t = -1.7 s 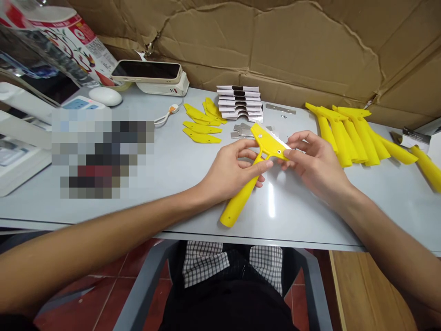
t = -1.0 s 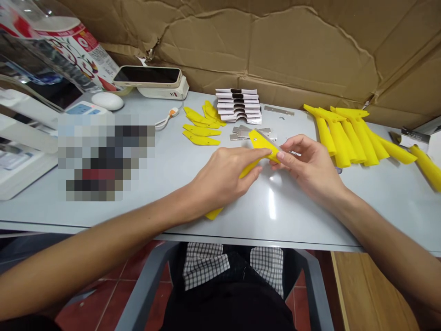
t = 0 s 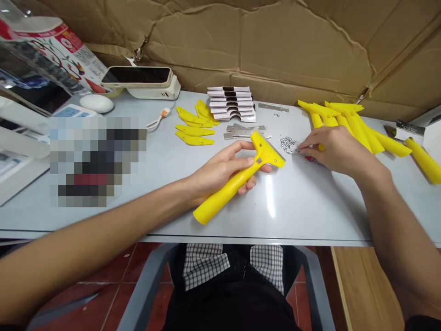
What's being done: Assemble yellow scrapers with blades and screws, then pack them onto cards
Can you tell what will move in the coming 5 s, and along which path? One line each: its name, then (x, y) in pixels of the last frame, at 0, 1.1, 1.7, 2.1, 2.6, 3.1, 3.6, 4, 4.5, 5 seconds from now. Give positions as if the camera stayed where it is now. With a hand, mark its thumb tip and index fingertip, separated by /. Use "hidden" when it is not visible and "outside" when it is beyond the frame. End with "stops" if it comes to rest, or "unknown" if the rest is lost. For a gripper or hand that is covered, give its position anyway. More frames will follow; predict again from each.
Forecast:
yellow scraper: (241, 177) (247, 186) (247, 188) (246, 188) (238, 173) stops
clear-handled screwdriver: (310, 159) (310, 159) (310, 159) (310, 159) (310, 159) (308, 157) (312, 147) (308, 137) (288, 139) (286, 140)
small metal screw: (297, 150) (269, 151) (269, 151) (274, 149) (251, 135) (253, 135) (253, 136) (253, 137) stops
left hand: (259, 160)/(257, 149) (266, 162)/(258, 156) (268, 167)/(261, 162) (269, 169)/(262, 162) (250, 151)/(248, 141) (250, 152)/(250, 141) (251, 153)/(249, 142) (252, 154)/(250, 143) (255, 157)/(252, 144) (255, 157)/(252, 145)
right hand: (303, 149)/(297, 154) (273, 152)/(269, 156) (273, 153)/(269, 157) (271, 152)/(276, 157) (306, 151)/(308, 147) (315, 160)/(307, 157) (315, 151)/(311, 149) (309, 142)/(301, 139) (297, 143)/(282, 141) (295, 144)/(278, 141)

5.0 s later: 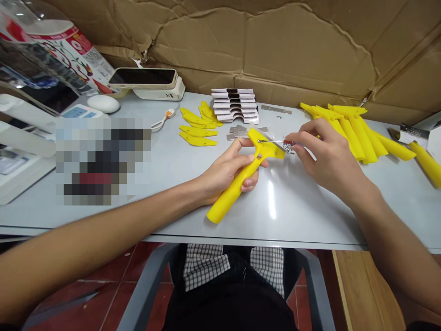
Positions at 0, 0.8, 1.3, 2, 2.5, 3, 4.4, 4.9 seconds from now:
clear-handled screwdriver: (289, 143) (277, 120) (287, 104) (297, 109) (302, 115) (303, 120) (300, 120) (304, 120)
left hand: (257, 158)/(255, 146) (253, 154)/(249, 146) (250, 152)/(246, 144) (252, 152)/(247, 144) (255, 154)/(248, 145) stops
right hand: (298, 147)/(281, 143) (279, 127)/(289, 134) (281, 105)/(279, 99) (296, 116)/(286, 107) (300, 122)/(291, 111) (297, 120)/(298, 116) (295, 122)/(304, 120) (296, 124)/(303, 121)

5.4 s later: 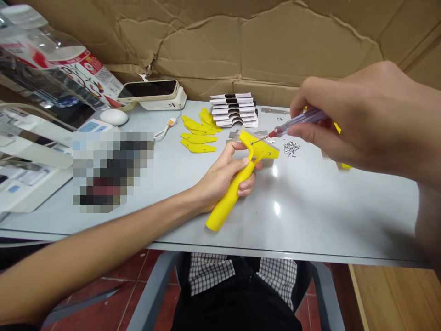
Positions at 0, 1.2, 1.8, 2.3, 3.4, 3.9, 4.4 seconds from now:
clear-handled screwdriver: (289, 125) (285, 125) (281, 126) (287, 124) (283, 125) (279, 131) (272, 156)
right hand: (292, 130)/(297, 123) (288, 128)/(290, 122) (287, 124)/(284, 116) (284, 133)/(275, 127) (285, 127)/(291, 118) (283, 129)/(302, 135) (279, 161)/(272, 158)

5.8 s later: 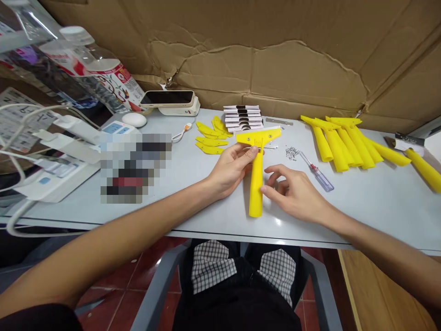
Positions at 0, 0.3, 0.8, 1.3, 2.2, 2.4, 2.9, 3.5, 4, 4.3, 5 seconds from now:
yellow scraper: (257, 172) (260, 172) (261, 172) (262, 170) (264, 170) (264, 169) (272, 171) (284, 166) (285, 165) (292, 159) (320, 117)
clear-handled screwdriver: (316, 172) (316, 172) (316, 172) (311, 167) (327, 182) stops
black and white packaging card: hidden hidden hidden hidden hidden hidden hidden (240, 109) (247, 98) (248, 73) (282, 151)
small metal screw: (249, 140) (248, 141) (252, 143) (251, 141) (250, 142) (251, 139) (260, 140) (276, 132) (277, 133) hidden hidden
left hand: (262, 146)/(259, 149) (265, 148)/(260, 148) (269, 160)/(263, 151) (270, 161)/(263, 151) (270, 159)/(260, 149) (269, 160)/(259, 150) (280, 168)/(271, 153) (239, 104)/(226, 104) (245, 103)/(231, 98) (241, 75)/(230, 80) (275, 150)/(262, 152)
right hand: (260, 189)/(264, 176) (253, 187)/(260, 177) (289, 174)/(293, 167) (310, 167)/(305, 166) (265, 187)/(269, 181) (274, 183)/(274, 183) (267, 190)/(272, 189) (279, 183)/(281, 182) (279, 182)/(280, 180) (287, 173)/(287, 174) (303, 121)/(308, 132)

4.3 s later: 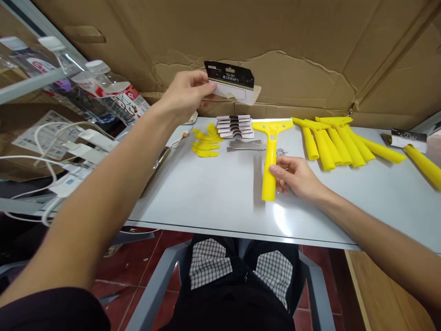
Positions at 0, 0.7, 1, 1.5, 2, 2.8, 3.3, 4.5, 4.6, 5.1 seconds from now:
yellow scraper: (271, 158) (296, 118) (270, 106) (259, 120) (265, 135) (250, 151) (246, 166) (251, 189) (247, 194) (250, 193)
black and white packaging card: (232, 83) (263, 151) (255, 145) (254, 148) (257, 158) (256, 122) (258, 133) (251, 157) (251, 161) (255, 164)
left hand: (225, 85)/(217, 90) (254, 150)/(246, 153) (251, 152)/(247, 145) (251, 154)/(248, 146) (258, 168)/(255, 154) (257, 131)/(245, 108) (260, 142)/(244, 118) (250, 155)/(249, 140) (250, 159)/(252, 144) (249, 160)/(256, 160)
right hand: (264, 171)/(269, 173) (279, 122)/(289, 132) (259, 123)/(271, 117) (249, 138)/(260, 134) (285, 102)/(289, 107) (283, 107)/(280, 118) (239, 172)/(248, 167) (272, 164)/(263, 163) (266, 170)/(258, 174) (263, 173)/(260, 177)

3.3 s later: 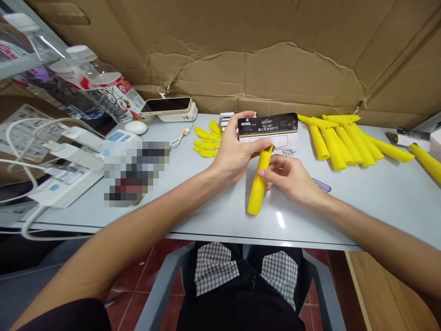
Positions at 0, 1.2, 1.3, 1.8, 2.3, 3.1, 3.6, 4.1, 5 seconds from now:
yellow scraper: (263, 168) (265, 192) (261, 197) (261, 196) (259, 192) stops
clear-handled screwdriver: (320, 185) (320, 185) (320, 185) (320, 185) (310, 175) (300, 167) (318, 175) stops
black and white packaging card: (268, 131) (259, 156) (258, 161) (261, 163) (263, 159) (259, 160) stops
left hand: (274, 142)/(254, 115) (260, 155)/(258, 139) (260, 160)/(261, 143) (257, 160)/(264, 160) (260, 163)/(264, 165) (246, 170)/(250, 169) (240, 195)/(243, 176) (241, 200)/(244, 172) (240, 198)/(243, 172)
right hand: (252, 174)/(260, 169) (283, 165)/(273, 163) (278, 171)/(268, 175) (273, 173)/(268, 177) (272, 172)/(265, 175) (307, 174)/(299, 175) (287, 194)/(287, 176) (274, 198)/(281, 175) (273, 198)/(280, 169)

